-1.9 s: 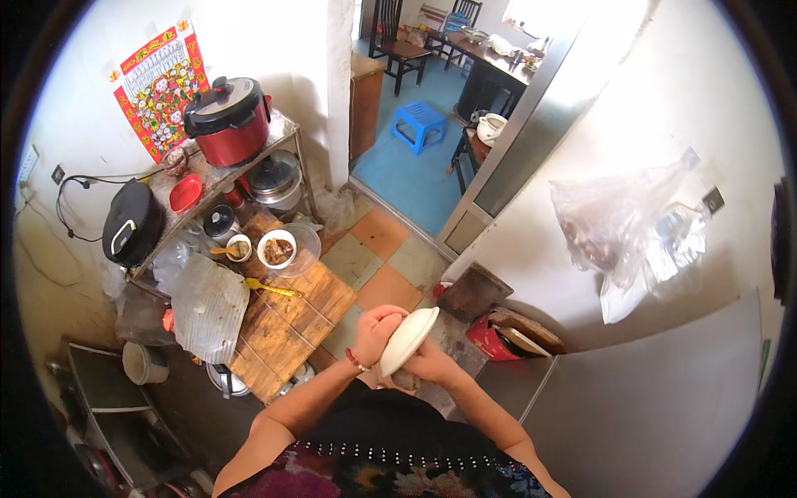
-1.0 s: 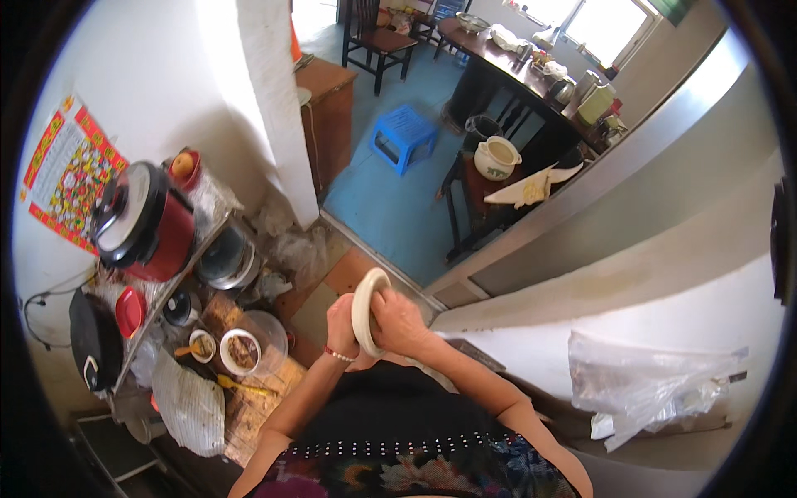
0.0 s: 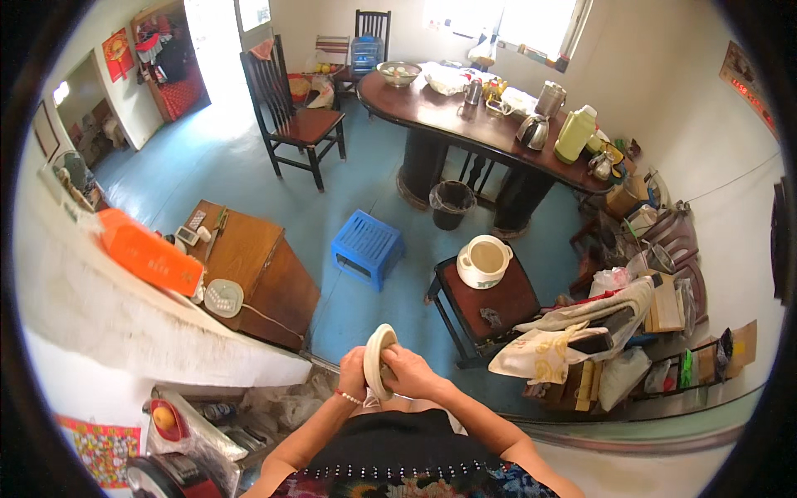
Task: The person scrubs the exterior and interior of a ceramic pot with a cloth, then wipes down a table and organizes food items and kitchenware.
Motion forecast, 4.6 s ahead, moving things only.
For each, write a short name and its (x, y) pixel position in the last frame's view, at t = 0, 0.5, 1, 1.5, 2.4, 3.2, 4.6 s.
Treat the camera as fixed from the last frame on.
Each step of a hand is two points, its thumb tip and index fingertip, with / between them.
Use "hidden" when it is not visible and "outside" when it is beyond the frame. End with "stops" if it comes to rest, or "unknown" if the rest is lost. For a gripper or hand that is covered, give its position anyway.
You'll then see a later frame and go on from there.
cream ceramic pot lid: (379, 361) (367, 283) (378, 223) (377, 160) (424, 118) (449, 115) (449, 115)
beige-pink knitted dishcloth: (389, 371) (451, 278) (492, 251) (521, 202) (506, 157) (489, 172) (488, 201)
gray-brown rag: hidden hidden hidden hidden hidden (483, 185) (483, 210)
left hand: (374, 356)/(376, 351) (352, 268)/(362, 268) (371, 208)/(380, 210) (372, 144)/(375, 148) (423, 106)/(423, 103) (490, 169)/(491, 175) (495, 197)/(497, 204)
right hand: (383, 374)/(380, 357) (468, 261)/(447, 263) (506, 242)/(494, 238) (526, 197)/(523, 195) (503, 159)/(506, 157) (490, 172)/(493, 181) (482, 202)/(489, 207)

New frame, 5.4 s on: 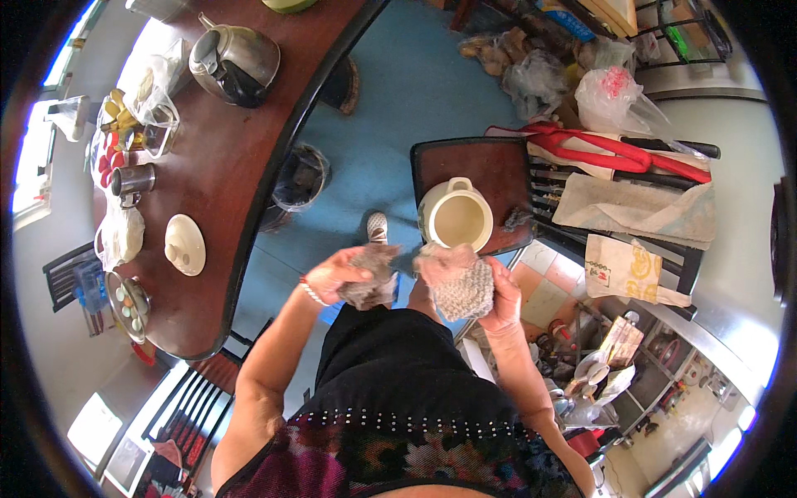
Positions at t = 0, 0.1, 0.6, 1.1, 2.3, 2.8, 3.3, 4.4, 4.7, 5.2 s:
beige-pink knitted dishcloth: (457, 283) (477, 279) (461, 224) (448, 221) (441, 234) (448, 212) (480, 217) (458, 239) (461, 234) (467, 224)
gray-brown rag: (371, 276) (328, 258) (199, 169) stops
left hand: (372, 276)/(386, 252) (332, 251)/(338, 231) (277, 188)/(259, 164) (441, 180)/(438, 178) (455, 190)/(445, 188) stops
right hand: (499, 264)/(482, 266) (513, 267)/(499, 265) (477, 236)/(473, 234) (449, 210)/(450, 203) (442, 209)/(438, 203) (452, 201)/(451, 200) (476, 239)/(473, 238) (454, 231)/(455, 225) (419, 232)/(417, 224) (468, 203)/(469, 190)

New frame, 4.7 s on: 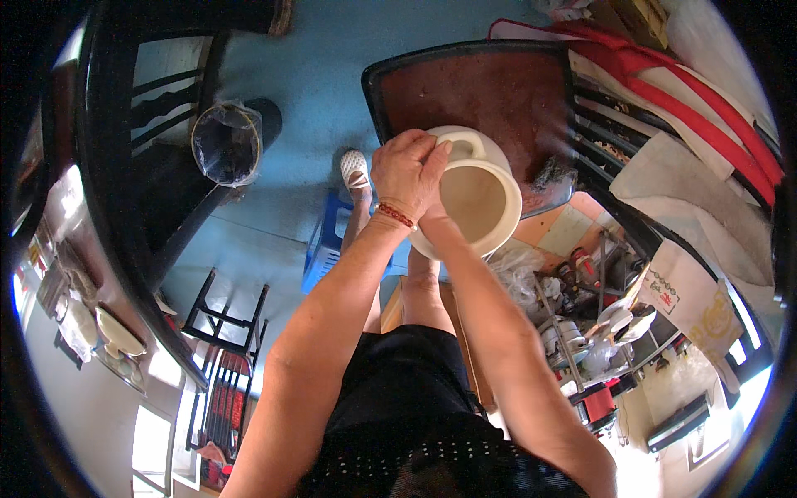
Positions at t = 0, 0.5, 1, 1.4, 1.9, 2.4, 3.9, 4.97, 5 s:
cream ceramic pot with leaf pattern: (464, 193) (454, 201) (457, 200) (452, 197) (448, 195) (454, 204) (509, 474) (442, 428) (441, 425)
beige-pink knitted dishcloth: (465, 191) (472, 184) (479, 175) (500, 205) (473, 244) (476, 252) outside outside outside
left hand: (445, 144)/(435, 145) (445, 146)/(431, 142) (434, 145)/(423, 145) (428, 147)/(418, 147) (425, 143)/(417, 135) (428, 164)/(435, 141) outside/(581, 455) (435, 439)/(494, 402) (429, 436)/(488, 400)
right hand: (401, 196)/(398, 183) (475, 167)/(477, 146) (473, 138)/(459, 124) (490, 182)/(489, 165) (483, 215)/(472, 208) (509, 230)/(487, 215) outside outside outside

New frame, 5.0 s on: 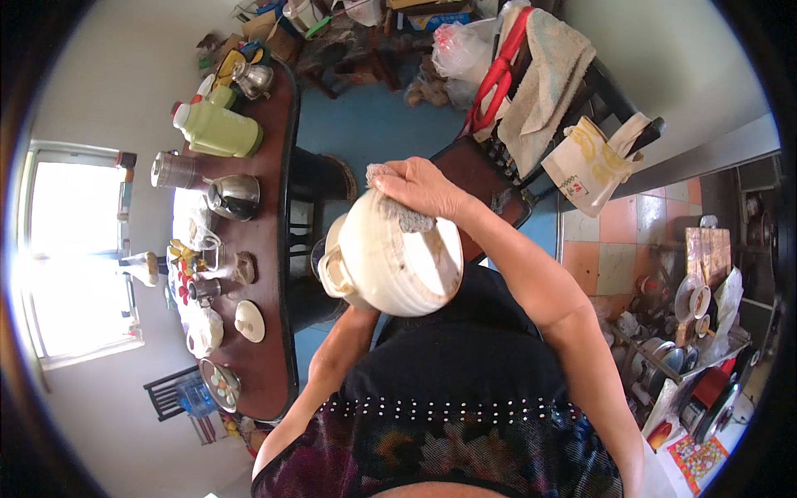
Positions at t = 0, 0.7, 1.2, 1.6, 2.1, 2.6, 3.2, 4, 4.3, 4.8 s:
cream ceramic pot with leaf pattern: (394, 253) (396, 252) (434, 238) (442, 223) (446, 212) (432, 219) (433, 228) (427, 233) stops
beige-pink knitted dishcloth: (403, 209) (452, 259) (468, 208) (471, 191) hidden hidden (466, 231) stops
steel wool scrubber: (501, 200) (501, 200) (501, 200) (501, 200) (501, 200) (501, 200) (500, 202) (448, 235) (441, 255) (437, 252)
left hand: (371, 224)/(394, 220) (381, 244)/(400, 244) (410, 226)/(424, 234) (416, 216)/(428, 225) (412, 203)/(426, 212) (418, 213)/(424, 202) (422, 231)/(425, 215) (417, 250)/(420, 234) stops
right hand: (376, 183)/(377, 187) (447, 234)/(448, 245) (466, 208)/(463, 202) (469, 197)/(464, 190) (463, 196)/(462, 186) (459, 191)/(457, 186) (500, 202)/(504, 192) (451, 238)/(449, 231) (439, 267)/(437, 259) (437, 263)/(435, 254)

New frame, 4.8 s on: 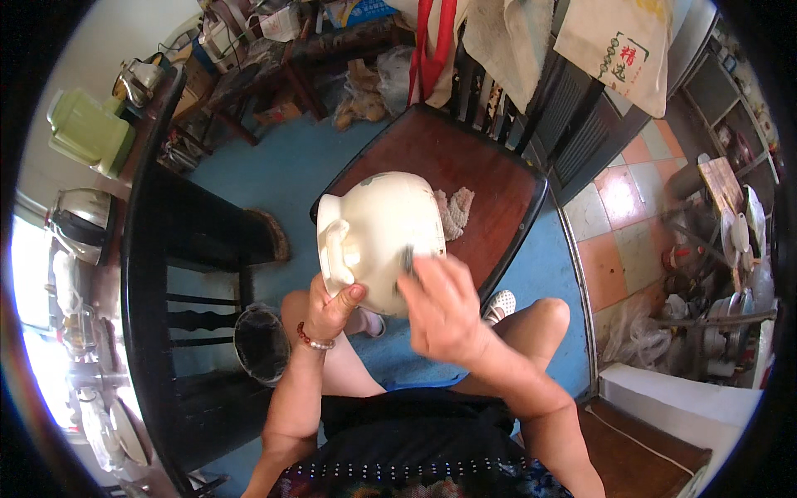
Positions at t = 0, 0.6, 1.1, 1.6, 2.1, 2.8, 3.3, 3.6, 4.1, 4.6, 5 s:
cream ceramic pot with leaf pattern: (381, 243) (382, 247) (382, 252) (382, 252) (375, 257) (376, 252) (383, 241) (376, 243) (396, 231) (404, 226) (405, 224)
steel wool scrubber: (410, 261) (408, 205) (412, 198) (420, 199) (419, 215) (392, 266) (391, 275) (392, 272) (407, 276) (429, 262) (456, 258)
left hand: (361, 288)/(363, 261) (361, 291)/(365, 267) (360, 300)/(364, 277) (359, 304)/(359, 278) (351, 308)/(351, 268) (317, 251)/(317, 224) (321, 225)/(323, 213) (310, 230)/(317, 217) (351, 202)/(350, 197) (364, 191)/(366, 182) (366, 190)/(365, 182)
right hand: (416, 297)/(406, 274) (417, 217)/(407, 200) (423, 202)/(414, 185) (433, 215)/(424, 198) (428, 229)/(419, 213) (409, 290)/(389, 270) (405, 288)/(395, 282) (397, 297)/(389, 291) (417, 310)/(408, 291) (429, 286)/(420, 272) (444, 258)/(444, 241)

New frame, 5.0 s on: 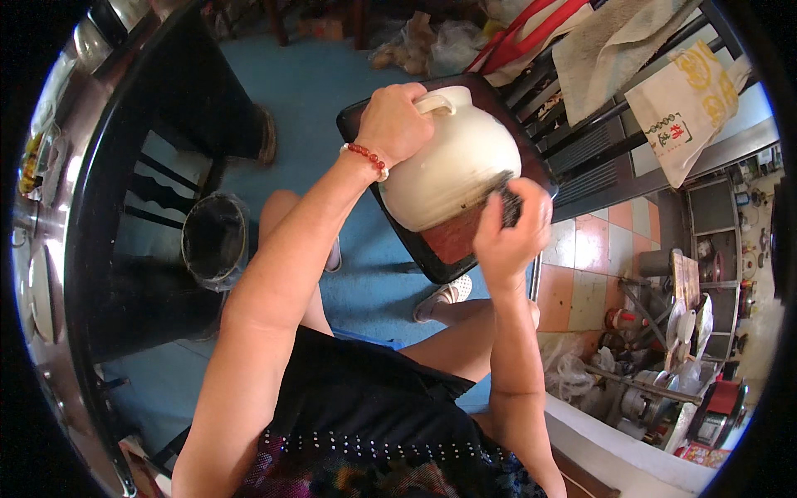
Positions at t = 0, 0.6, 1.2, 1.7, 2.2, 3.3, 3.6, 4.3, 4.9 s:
cream ceramic pot with leaf pattern: (450, 159) (447, 156) (447, 157) (443, 156) (427, 157) (404, 162) (401, 162) (429, 148) (438, 149)
beige-pink knitted dishcloth: (487, 177) (487, 177) (487, 177) (487, 177) (487, 177) (469, 171) (521, 152) (384, 210) (418, 197)
steel wool scrubber: (506, 202) (455, 206) (437, 191) (522, 147) (515, 154) (531, 174) stops
left hand: (432, 112)/(430, 105) (423, 113)/(422, 105) (420, 117)/(418, 113) (410, 116)/(411, 113) (372, 124)/(381, 118) (336, 138)/(348, 128) (339, 140)/(351, 130) (372, 138)/(378, 131) (385, 130)/(389, 125)
right hand: (485, 201)/(500, 183) (449, 214)/(448, 206) (437, 209)/(425, 205) (509, 141)/(509, 140) (505, 148)/(506, 149) (468, 193)/(468, 183) (537, 170)/(532, 155) (400, 238)/(402, 230) (430, 222)/(443, 214)

